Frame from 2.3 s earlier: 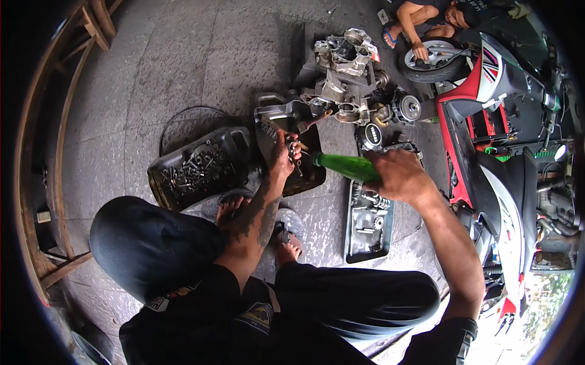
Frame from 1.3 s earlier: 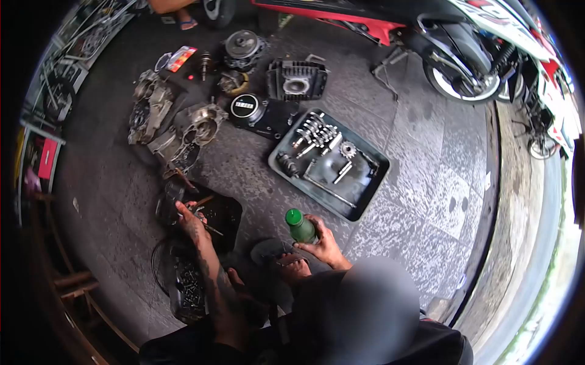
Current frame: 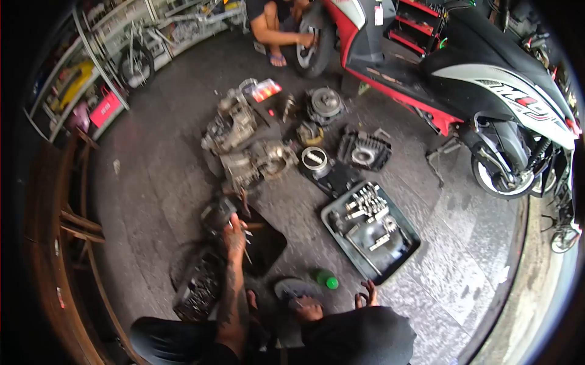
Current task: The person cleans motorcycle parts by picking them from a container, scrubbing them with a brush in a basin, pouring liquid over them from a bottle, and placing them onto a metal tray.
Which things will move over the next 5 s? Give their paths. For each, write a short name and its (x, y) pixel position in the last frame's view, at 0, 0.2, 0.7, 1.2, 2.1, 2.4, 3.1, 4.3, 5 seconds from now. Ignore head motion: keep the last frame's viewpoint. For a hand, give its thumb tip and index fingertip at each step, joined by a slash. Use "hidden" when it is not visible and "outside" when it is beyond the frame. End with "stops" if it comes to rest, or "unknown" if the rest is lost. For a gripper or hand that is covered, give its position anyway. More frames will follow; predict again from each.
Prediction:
metal shaft with lever parts: (245, 243) (247, 245) (244, 242) (244, 241) (243, 244) (238, 237) (245, 241) (249, 239) (388, 254)
left hand: (234, 213)/(246, 227) (236, 217)/(245, 228) (233, 216)/(245, 230) (228, 222)/(244, 227) (228, 228)/(242, 230) (222, 224)/(237, 225) (227, 225)/(243, 226) (232, 212)/(247, 219) (403, 239)/(390, 253)
right hand: (357, 295)/(370, 280) (377, 294)/(390, 283) (376, 271)/(389, 260) (377, 269)/(389, 258) (380, 278)/(392, 268) (380, 280)/(391, 270) (383, 281)/(393, 271) (417, 296)/(427, 292) (416, 311)/(421, 306)

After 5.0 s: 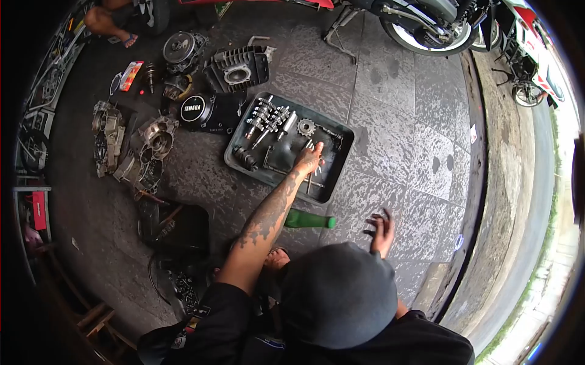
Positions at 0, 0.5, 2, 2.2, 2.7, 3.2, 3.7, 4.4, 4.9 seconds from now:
metal shaft with lever parts: (315, 166) (325, 167) hidden hidden hidden hidden (300, 177) stops
curved silver metal bracket: hidden hidden hidden hidden (157, 291) (153, 248) (161, 234) (159, 232) (172, 235)
paintbrush with brown handle: (151, 196) (151, 196) (151, 196) (151, 196) (151, 196) (166, 210) (196, 226) (167, 232) (170, 235)
left hand: (325, 141)/(319, 162) (333, 158)/(324, 156) (162, 304)/(159, 299) (174, 291)/(169, 287) (152, 291)/(157, 284) (143, 251)/(152, 239) (147, 238)/(156, 225) (150, 236)/(157, 223) (156, 236)/(163, 222)
right hand: (380, 218)/(385, 208) (340, 222)/(344, 209) (252, 218)/(247, 200) (244, 207)/(245, 182) (168, 223)/(161, 211) (159, 221)/(155, 215) (182, 231)/(182, 226) (158, 239)/(153, 235) (159, 243)/(153, 239)

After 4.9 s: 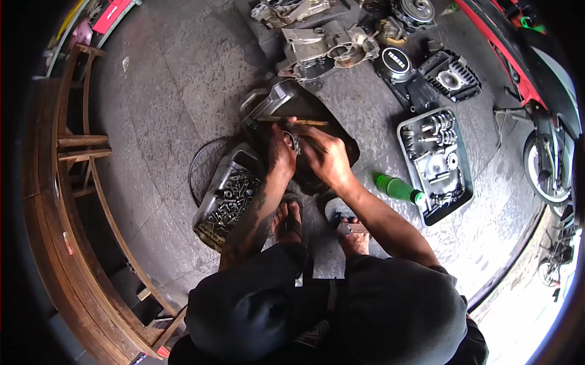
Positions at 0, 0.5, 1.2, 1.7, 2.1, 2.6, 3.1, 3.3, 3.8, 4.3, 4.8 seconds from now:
curved silver metal bracket: (292, 141) (285, 135) (283, 127) (281, 126) (286, 129) (279, 131) (281, 124) (277, 128) (277, 129) (286, 136) (280, 127)
paintbrush with brown handle: (312, 143) (314, 138) (306, 146) (302, 138) (307, 138) (310, 149) (307, 139) (320, 150) (316, 155) (308, 140) (315, 150)
left hand: (271, 125)/(292, 120) (265, 124)/(285, 116) (261, 123)/(284, 115) (265, 123)/(285, 114) (265, 122)/(288, 113) (259, 126)/(280, 116) (259, 122)/(281, 109) (255, 126)/(274, 115) (254, 125)/(275, 114) (272, 120)/(292, 116) (260, 118)/(281, 110)
right hand: (306, 144)/(303, 133) (309, 144)/(307, 133) (308, 149)/(307, 144) (301, 142)/(296, 130) (306, 141)/(303, 130) (310, 153)/(309, 147) (308, 140)/(304, 128) (319, 151)/(319, 145) (317, 155)/(314, 149) (303, 142)/(299, 130) (316, 155)/(313, 147)

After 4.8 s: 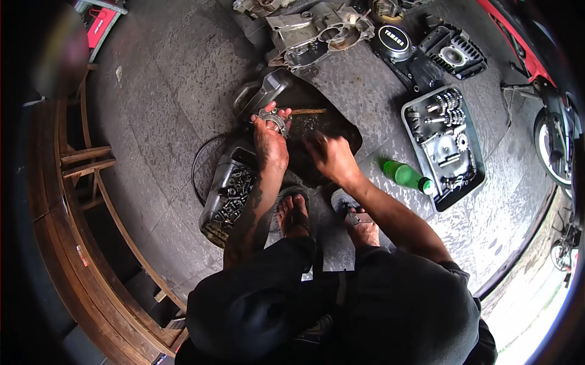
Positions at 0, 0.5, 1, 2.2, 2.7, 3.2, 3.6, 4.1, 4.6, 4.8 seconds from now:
curved silver metal bracket: (274, 120) (276, 127) (276, 127) (281, 125) (274, 128) (280, 130) (284, 132) (290, 134) (286, 129) (289, 124)
paintbrush with brown handle: (314, 141) (324, 133) (328, 117) (314, 136) (321, 145) (319, 123) (340, 130) (350, 164) stops
left hand: (252, 114)/(274, 102) (253, 124)/(274, 118) (263, 109)/(285, 106) (254, 115)/(284, 113) (250, 121)/(281, 114) (286, 117)/(292, 116) (284, 123)/(290, 121) (279, 116)/(283, 115) (295, 118)/(290, 116) (285, 111)/(292, 105)
right hand: (314, 147)/(311, 138) (322, 136)/(322, 128) (320, 119)/(314, 116) (304, 140)/(300, 132) (305, 151)/(304, 144) (313, 129)/(312, 122) (321, 141)/(318, 134) (371, 194)/(369, 182) (388, 189)/(415, 170) (390, 178)/(409, 160)

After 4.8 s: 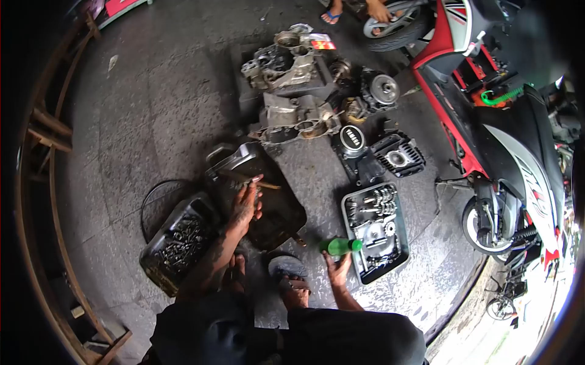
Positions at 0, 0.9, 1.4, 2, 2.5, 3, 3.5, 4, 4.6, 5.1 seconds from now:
green plastic bottle: (339, 246) (312, 213) (316, 213) (316, 212) (314, 212) (311, 221) (320, 228) (325, 242) stops
curved silver metal bracket: (253, 193) (253, 193) (258, 198) (256, 198) (256, 202) (255, 194) (260, 190) (263, 199) (260, 197) (277, 207)
left hand: (255, 182)/(259, 176) (259, 200)/(260, 177) (254, 188)/(262, 185) (254, 188)/(262, 186) (253, 185)/(268, 187) (251, 183)/(261, 178) (261, 188)/(260, 181) (265, 203)/(263, 198) (264, 203)/(261, 197) (283, 212)/(280, 206)
right hand: (324, 253)/(343, 240) (329, 228)/(328, 200) (333, 228)/(332, 200) (333, 228)/(331, 199) (330, 229)/(331, 200) (328, 236)/(327, 209) (327, 247)/(332, 219) (315, 253)/(330, 232) (339, 257)/(349, 247) (323, 214)/(323, 198)

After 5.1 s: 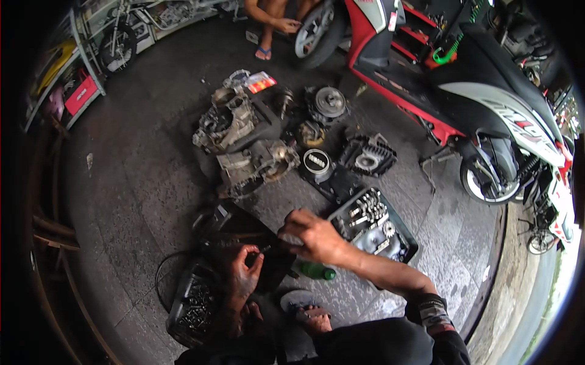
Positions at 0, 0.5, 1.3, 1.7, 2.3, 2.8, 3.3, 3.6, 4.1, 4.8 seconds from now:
curved silver metal bracket: (256, 254) (264, 253) (419, 251) (400, 252) hidden hidden hidden hidden hidden hidden
left hand: (262, 256)/(258, 251) (264, 258)/(259, 254) (250, 255)/(238, 238) (250, 256)/(240, 239) (262, 256)/(259, 250) (214, 268)/(212, 261) (166, 318)/(163, 312) (185, 321)/(180, 316) (195, 321)/(190, 313) (201, 322)/(191, 314)
right hand: (292, 248)/(286, 234) (276, 252)/(271, 241) (413, 252)/(416, 246) (404, 250)/(407, 247) (400, 253)/(401, 246) (334, 235)/(327, 231) (210, 297)/(199, 296) (209, 304)/(201, 298) (209, 302)/(201, 299) (209, 302)/(199, 288)

